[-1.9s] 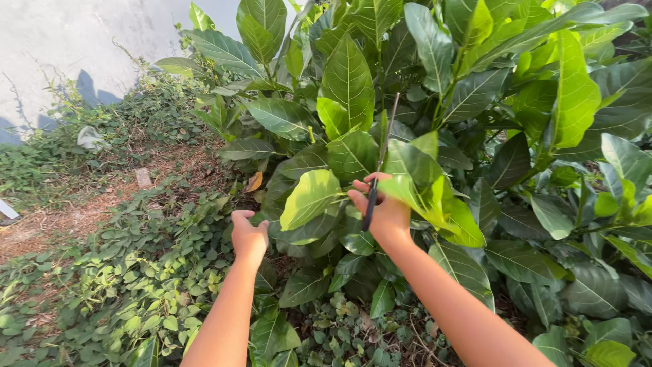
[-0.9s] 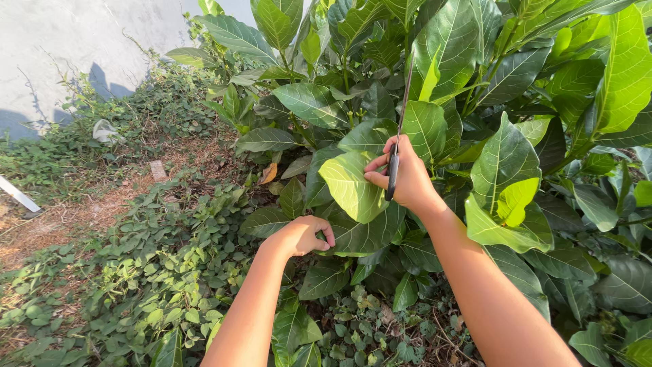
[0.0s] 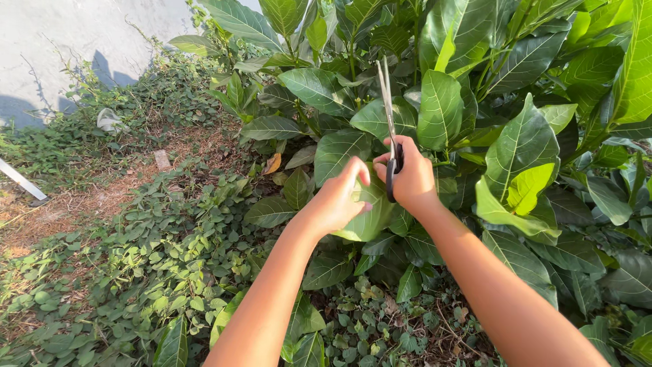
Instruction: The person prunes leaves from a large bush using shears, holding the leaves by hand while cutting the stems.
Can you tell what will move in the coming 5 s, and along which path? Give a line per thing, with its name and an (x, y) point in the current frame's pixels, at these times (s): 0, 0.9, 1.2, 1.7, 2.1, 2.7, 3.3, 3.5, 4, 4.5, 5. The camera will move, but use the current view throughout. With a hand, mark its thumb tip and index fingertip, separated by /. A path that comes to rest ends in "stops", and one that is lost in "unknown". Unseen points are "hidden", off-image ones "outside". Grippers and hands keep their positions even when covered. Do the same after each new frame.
black-handled scissors: (392, 138) (419, 244) (408, 233) (403, 232) (409, 232) (415, 228) (419, 227) (413, 224) (409, 219) (436, 222) (424, 221)
pale green leaf: (367, 209) (356, 176) (360, 182) (357, 184) (363, 186) (367, 188) (369, 189) (373, 188) (378, 192) stops
left hand: (366, 210)/(356, 188) (350, 195)/(354, 162) (349, 200)/(354, 166) (345, 205)/(351, 168) (353, 205)/(356, 163) (357, 207)/(360, 167) (357, 208)/(361, 166) (360, 207)/(365, 168) (373, 211)/(378, 177) stops
right hand: (377, 167)/(390, 142) (443, 247)/(416, 273) (425, 239)/(404, 260) (419, 242)/(406, 260) (431, 242)/(414, 261) (438, 233)/(418, 256) (436, 234)/(424, 256) (428, 237)/(415, 251) (421, 229)/(407, 243) (462, 227)/(444, 252) (441, 231)/(425, 248)

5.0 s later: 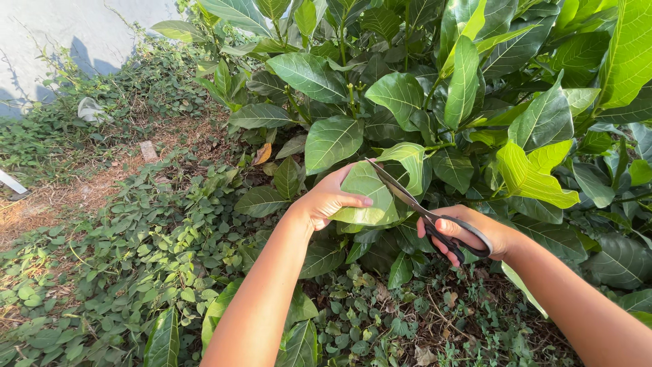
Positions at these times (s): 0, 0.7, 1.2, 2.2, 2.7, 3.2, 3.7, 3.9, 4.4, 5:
black-handled scissors: (424, 212) (467, 161) (431, 184) (424, 240) (411, 225) (415, 223) (415, 225) (416, 224) (417, 227) (420, 222)
pale green leaf: (379, 186) (391, 186) (392, 188) (369, 179) (359, 176) (365, 178) (365, 179) (364, 177) (362, 177) (347, 182)
left hand: (370, 205)/(375, 163) (366, 211)/(380, 170) (403, 183)/(387, 156) (359, 181)/(356, 178) (349, 177)/(348, 172) (363, 182)/(353, 176) (362, 181)/(354, 181) (361, 183)/(357, 187) (360, 182)/(360, 187) (344, 173)/(352, 180)
right hand: (442, 222)/(424, 240) (434, 161)/(441, 167) (399, 191)/(413, 187) (427, 241)/(414, 260) (421, 217)/(401, 241) (417, 220)/(410, 243) (410, 227)/(412, 246) (415, 224)/(409, 244) (418, 231)/(413, 250) (418, 226)/(414, 244)

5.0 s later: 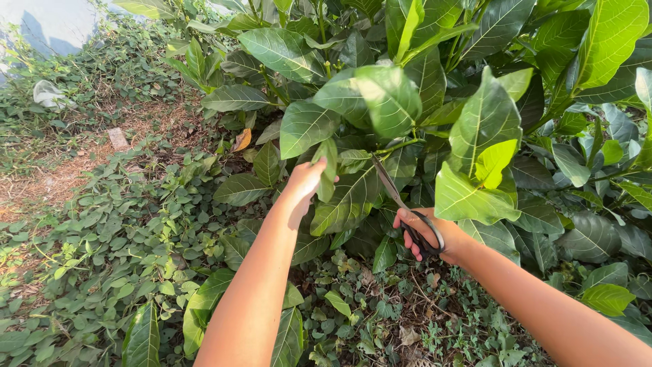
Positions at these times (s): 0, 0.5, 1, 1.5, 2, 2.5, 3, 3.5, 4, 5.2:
black-handled scissors: (402, 206) (403, 213) (406, 210) (405, 215) (426, 232) (428, 232) (393, 223) (386, 216) (383, 216) (317, 245)
pale green leaf: (328, 168) (342, 167) (358, 165) (346, 165) hidden hidden hidden hidden hidden hidden
broad dark green leaf: (346, 202) (346, 202) (346, 202) (346, 202) (346, 202) (417, 137) (392, 151) (380, 151) (382, 155) (429, 116)
left hand: (325, 159)/(333, 166) (358, 154)/(340, 150) (361, 167)/(355, 163) (347, 167)/(340, 164) (353, 157)/(346, 167) (354, 157)/(346, 165) (343, 184)/(319, 185) (337, 188)/(325, 181) (344, 192)/(330, 183) (257, 202)/(257, 207)
right hand: (401, 210)/(397, 229) (401, 219)/(399, 237) (409, 212)/(399, 233) (404, 223)/(405, 240) (421, 249)/(429, 250) (433, 252)/(420, 248) (389, 233)/(384, 233) (385, 226)/(385, 239) (381, 226)/(382, 238) (310, 268)/(321, 269)

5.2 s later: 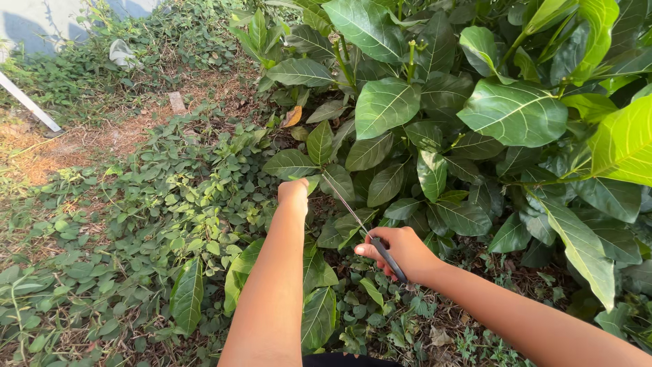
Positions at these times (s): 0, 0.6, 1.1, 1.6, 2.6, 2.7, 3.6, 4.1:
black-handled scissors: (365, 229) (468, 212) (513, 228) (476, 217) (464, 209) (464, 210) (516, 215) (515, 209)
broad dark green leaf: (512, 112) (512, 112) (502, 120) (462, 135) (460, 156) (457, 156) (512, 111) (446, 134)
left hand: (304, 179)/(302, 185) (434, 145)/(425, 170) (472, 143)/(465, 153) (426, 168)/(418, 170) (424, 174)/(408, 181) (422, 175)/(404, 181) (460, 141)/(424, 133) (426, 151)/(418, 162)
right hand: (356, 250)/(365, 253) (457, 236)/(452, 224) (524, 257)/(495, 247) (470, 232)/(467, 236) (456, 225)/(460, 230) (455, 224)/(459, 229) (505, 250)/(505, 225) (509, 223)/(500, 228)

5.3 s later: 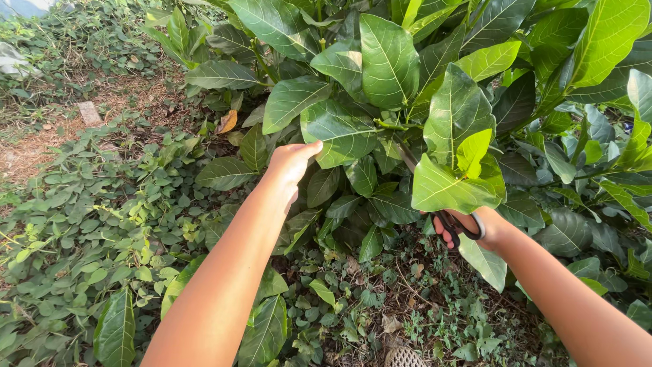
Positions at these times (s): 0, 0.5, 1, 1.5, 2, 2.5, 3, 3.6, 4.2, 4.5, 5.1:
black-handled scissors: (430, 194) (411, 183) (409, 182) (402, 196) (386, 197) (346, 170) (321, 164) (328, 176) (337, 174) stops
broad dark green leaf: (339, 134) (340, 138) (338, 147) (316, 189) (314, 278) stops
oval green leaf: (294, 102) (294, 102) (294, 102) (294, 102) (305, 112) (269, 152) (264, 162) (262, 160) (262, 161) (260, 161) (262, 171)
left hand: (320, 143)/(318, 149) (323, 151)/(318, 158) (326, 160)/(319, 166) (300, 181)/(279, 189) (292, 136)/(290, 143) (242, 180)/(237, 181) (240, 194)/(235, 193) (233, 188)/(223, 188) (231, 191)/(220, 189) (229, 192)/(220, 191) (224, 197)/(215, 195)
right hand: (435, 198)/(425, 213) (409, 194)/(407, 206) (402, 194)/(416, 211) (405, 203)/(397, 219) (387, 206)/(379, 219) (365, 157)/(333, 192) (332, 151)/(311, 181) (338, 173)/(331, 200) (337, 180)/(343, 196) (332, 183)/(341, 196) (335, 188)/(342, 194)

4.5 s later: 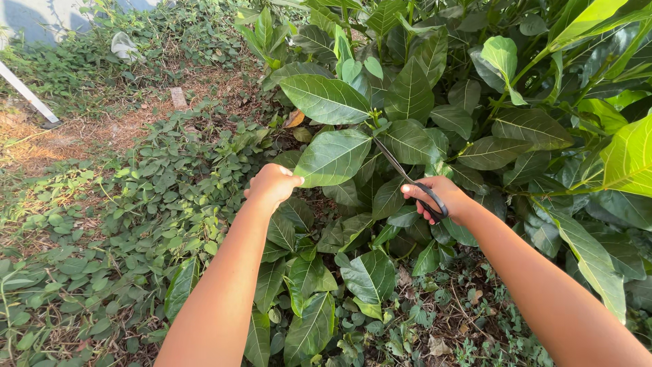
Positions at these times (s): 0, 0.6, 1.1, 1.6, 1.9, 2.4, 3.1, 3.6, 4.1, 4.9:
black-handled scissors: (406, 177) (409, 179) (433, 193) (452, 179) (433, 185) (412, 200) (426, 169) (426, 165) (412, 153) (418, 157)
oval green leaf: (332, 157) (331, 166) (350, 235) stops
long glossy green leaf: (325, 99) (325, 99) (325, 99) (382, 17) (374, 83) (329, 153) (344, 149) stops
left hand: (302, 182)/(292, 180) (297, 186)/(288, 183) (316, 140)/(302, 141) (386, 20)/(376, 24) (366, 95)/(340, 99) (315, 163)/(311, 162) (334, 166)/(329, 165) (340, 169)/(336, 165) (338, 171)/(333, 166) (332, 165)/(329, 159)
right hand: (403, 187)/(408, 201) (406, 192)/(410, 199) (431, 208)/(432, 216) (451, 191)/(443, 200) (437, 193)/(425, 207) (410, 228)/(429, 217) (419, 194)/(446, 178) (414, 189)/(443, 177) (403, 178)/(439, 172) (409, 168)/(416, 178)

